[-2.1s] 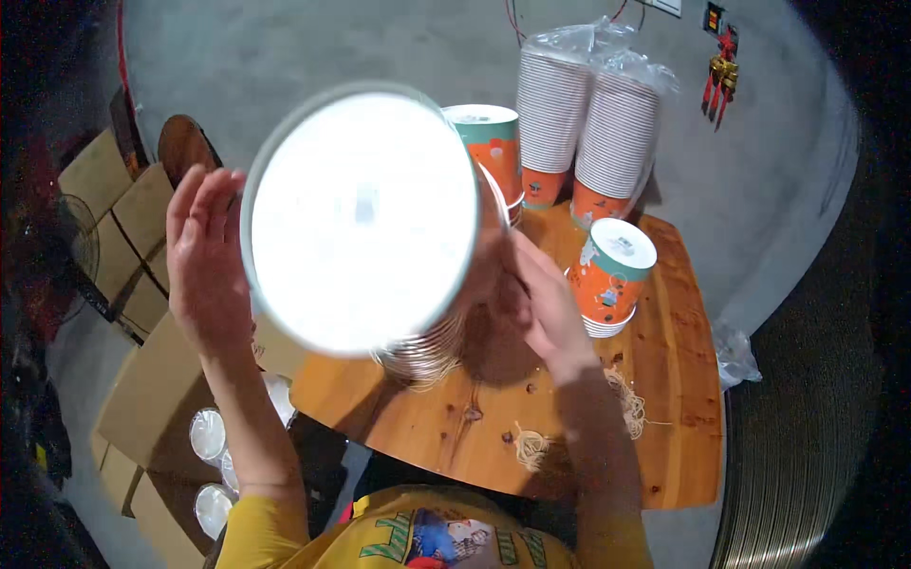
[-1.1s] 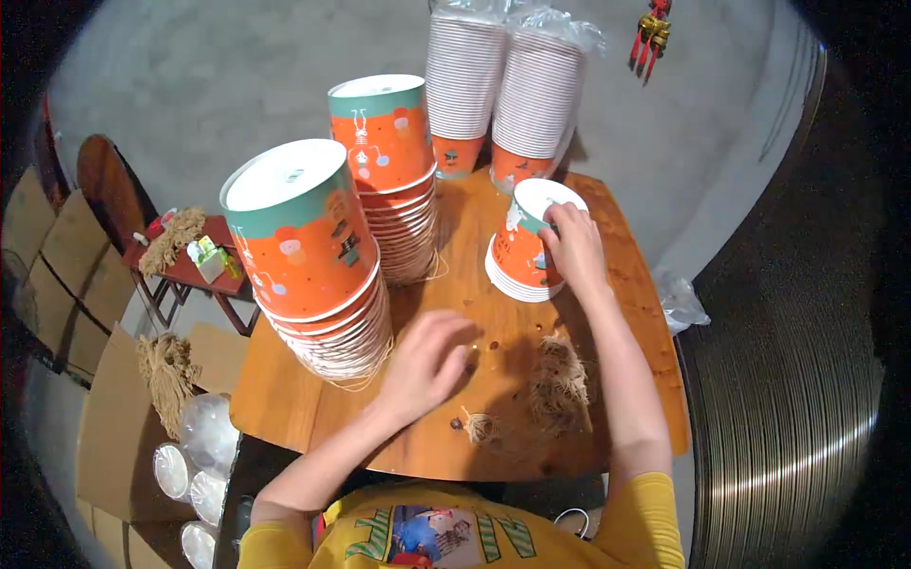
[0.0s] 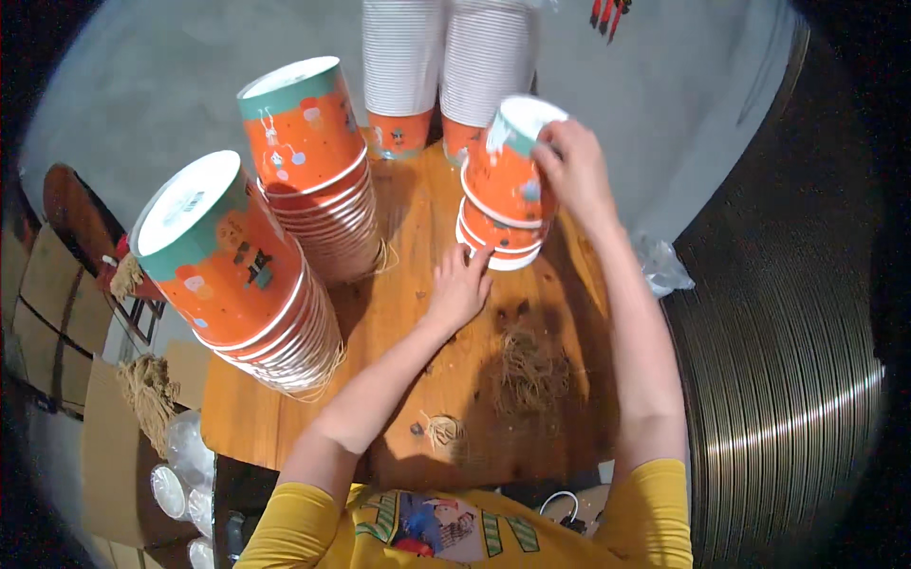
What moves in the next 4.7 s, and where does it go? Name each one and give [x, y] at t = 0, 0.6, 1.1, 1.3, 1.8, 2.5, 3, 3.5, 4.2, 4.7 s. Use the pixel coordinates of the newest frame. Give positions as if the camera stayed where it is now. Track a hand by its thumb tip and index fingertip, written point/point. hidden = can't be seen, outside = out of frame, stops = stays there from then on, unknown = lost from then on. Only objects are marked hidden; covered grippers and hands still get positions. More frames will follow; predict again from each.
orange and teal paper bucket: [515, 162] [471, 239] [427, 303] [427, 298] [422, 294] [422, 294] [422, 294] [422, 294] [425, 301] [435, 316]
piece of twine: hidden hidden hidden [580, 369] [580, 362] [564, 329] [534, 294] [480, 328] [449, 360] [458, 347]
left hand: [487, 281]/[486, 247] [461, 314]/[458, 282] [402, 363]/[429, 339] [402, 363]/[433, 335] [481, 366]/[499, 340] [556, 351]/[556, 349] [521, 288]/[527, 270] [470, 300]/[482, 271] [372, 339]/[392, 316] [395, 320]/[419, 308]
right hand: [542, 149]/[550, 142] [549, 310]/[551, 294] [531, 378]/[534, 368] [598, 360]/[600, 349] [588, 359]/[593, 354] [561, 351]/[574, 320] [548, 302]/[538, 297] [488, 315]/[478, 328] [453, 367]/[455, 372] [467, 354]/[468, 355]

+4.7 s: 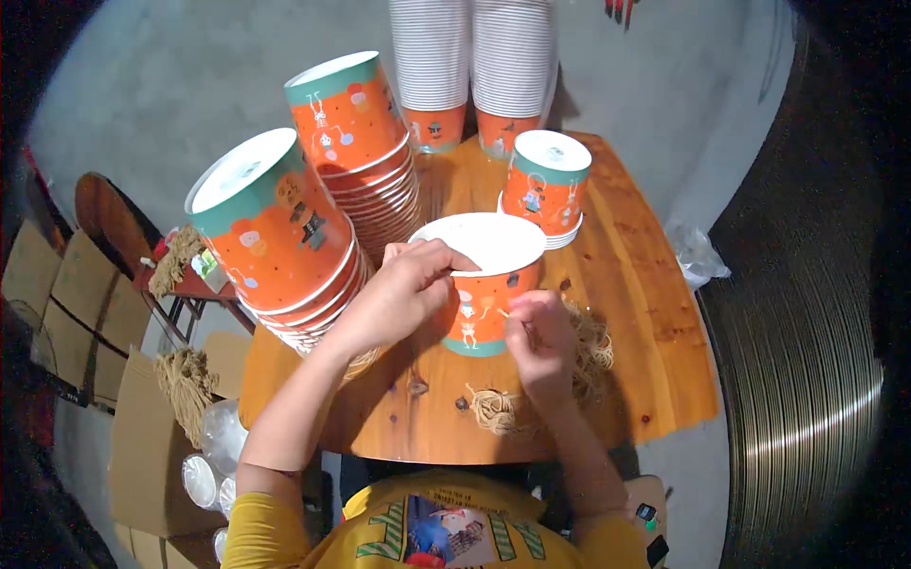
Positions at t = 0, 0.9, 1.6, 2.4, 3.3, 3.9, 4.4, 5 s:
orange and teal paper bucket: [481, 282] [467, 267] [469, 266] [473, 269] [486, 260] [497, 269] stops
piece of twine: [504, 314] [498, 311] [481, 324] [510, 306] [522, 306] [528, 306] stops
left hand: [443, 285]/[466, 273] [477, 284]/[482, 271] [470, 303]/[475, 287] [484, 310]/[497, 284] [517, 299]/[512, 301] [527, 277]/[528, 279] [523, 306]/[534, 299] [540, 307]/[540, 303]
right hand: [513, 322]/[514, 322] [501, 324]/[509, 318] [492, 329]/[496, 323] [506, 307]/[513, 305] [526, 312]/[531, 314] [526, 317]/[531, 321] [536, 318]/[538, 320] [535, 309]/[539, 312]

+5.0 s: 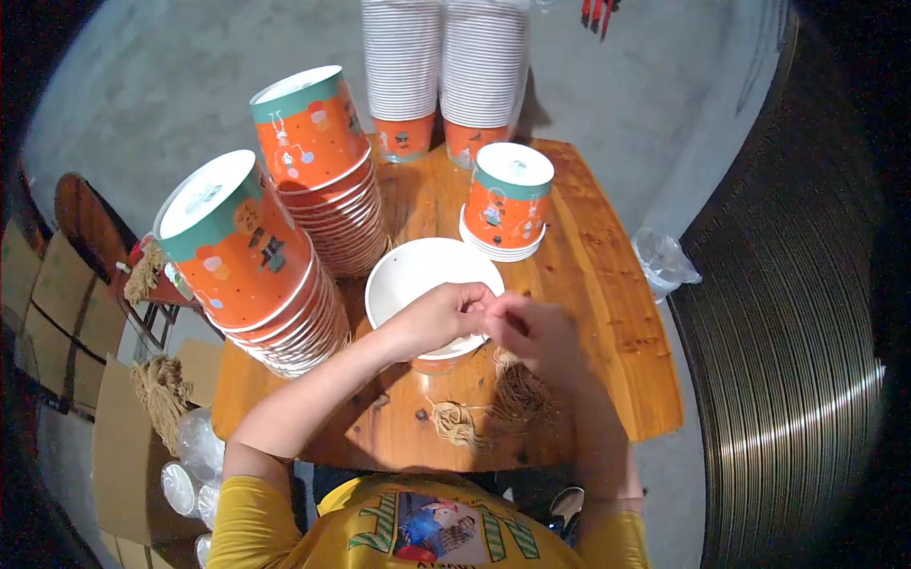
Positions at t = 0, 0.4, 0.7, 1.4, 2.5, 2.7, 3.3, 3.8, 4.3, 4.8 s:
piece of twine: [488, 321] [492, 323] [505, 320] [496, 343] [501, 335] [501, 332] [503, 327] [509, 325] [509, 321] [517, 321]
right hand: [489, 327]/[494, 329] [491, 300]/[497, 302] [510, 310]/[517, 309] [489, 343]/[497, 339] [510, 329]/[510, 326] [512, 331]/[516, 327] [508, 314]/[502, 310] [523, 307]/[520, 303] [510, 336]/[522, 317] [521, 335]/[526, 329]

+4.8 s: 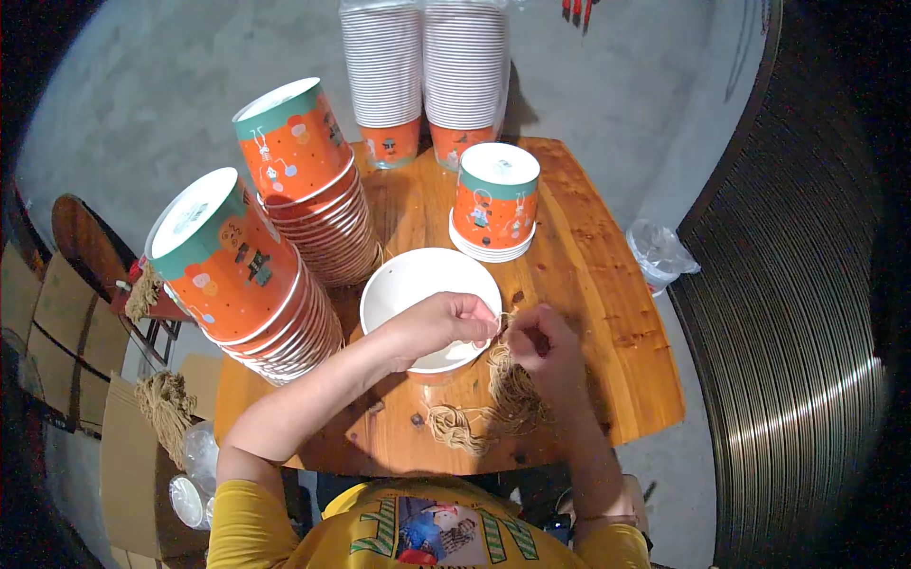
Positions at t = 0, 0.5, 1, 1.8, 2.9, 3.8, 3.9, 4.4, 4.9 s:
piece of twine: [505, 321] [504, 321] [503, 326] [503, 325] [492, 322] [495, 329] [493, 332] [491, 335] [489, 338]
left hand: [493, 333]/[492, 334] [495, 333]/[493, 333] [499, 334]/[496, 337] [496, 331]/[495, 332] [487, 326]/[493, 303] [479, 335]/[496, 315] [481, 336]/[491, 319] [480, 330]/[480, 321] [480, 331]/[477, 323]

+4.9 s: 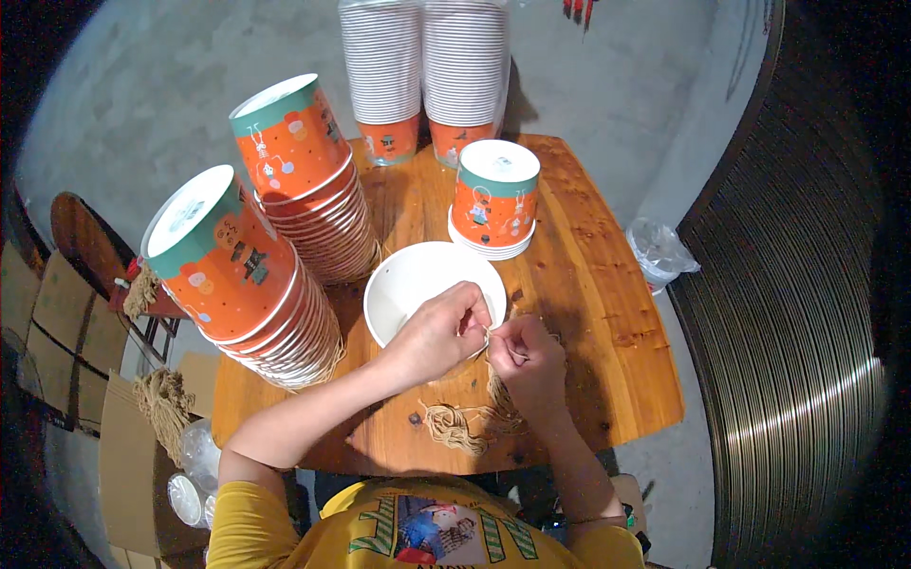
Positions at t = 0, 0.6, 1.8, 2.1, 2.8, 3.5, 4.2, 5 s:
orange and teal paper bucket: [434, 309] [434, 309] [434, 309] [434, 309] [434, 309] [442, 309] [457, 312] [450, 293]
piece of twine: [488, 337] [494, 329] [495, 330] [499, 332] [510, 329] [503, 343] [455, 330] [450, 310]
left hand: [479, 331]/[476, 322] [484, 332]/[487, 307] [482, 333]/[482, 329] [485, 332]/[488, 331] [492, 332]/[493, 330] [486, 323]/[479, 320] [426, 358]/[421, 351] [432, 337]/[426, 331]
right hand: [496, 338]/[502, 336] [500, 330]/[502, 328] [504, 326]/[508, 324] [507, 328]/[511, 324] [510, 336]/[516, 326] [515, 360]/[518, 353] [468, 313]/[470, 305] [472, 271]/[479, 274]

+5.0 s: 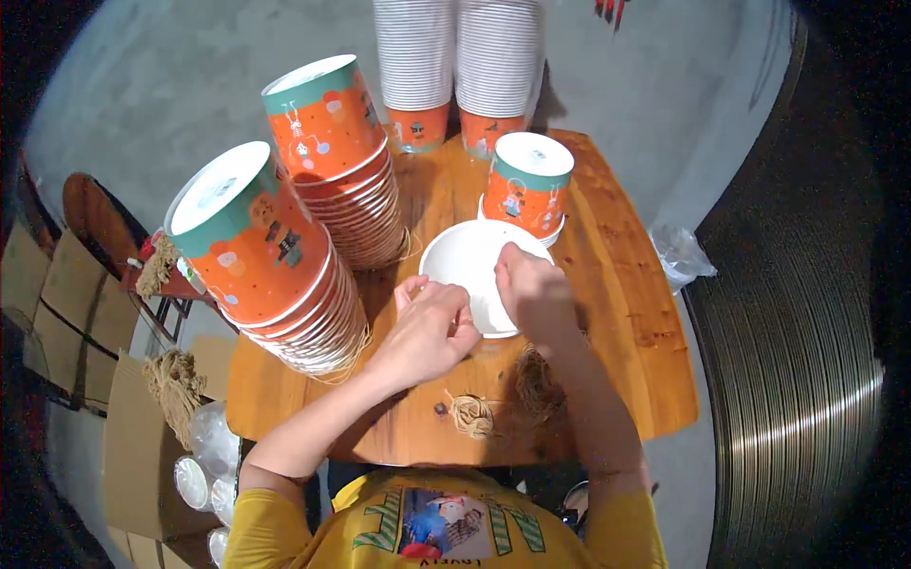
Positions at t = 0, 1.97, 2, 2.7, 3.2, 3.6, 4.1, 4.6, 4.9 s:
orange and teal paper bucket: [484, 284] [436, 276] [434, 278] [440, 280] [440, 280] [440, 280] [442, 276] [436, 279] [435, 280]
piece of twine: [483, 302] [509, 273] [508, 276] [499, 248] [534, 268] [521, 276] [514, 269] [509, 278] [508, 279]
left hand: [466, 328]/[460, 322] [494, 299]/[497, 279] [502, 299]/[502, 276] [520, 296]/[531, 300] [501, 335]/[484, 336] [509, 343]/[492, 340] [489, 321]/[480, 297] [461, 328]/[479, 298] [461, 330]/[478, 298]
right hand: [506, 264]/[513, 267] [554, 249]/[540, 244] [551, 252]/[536, 246] [536, 245]/[523, 234] [559, 282]/[552, 270] [521, 336]/[506, 328] [514, 322]/[522, 321] [499, 323]/[509, 319] [500, 324]/[510, 321]

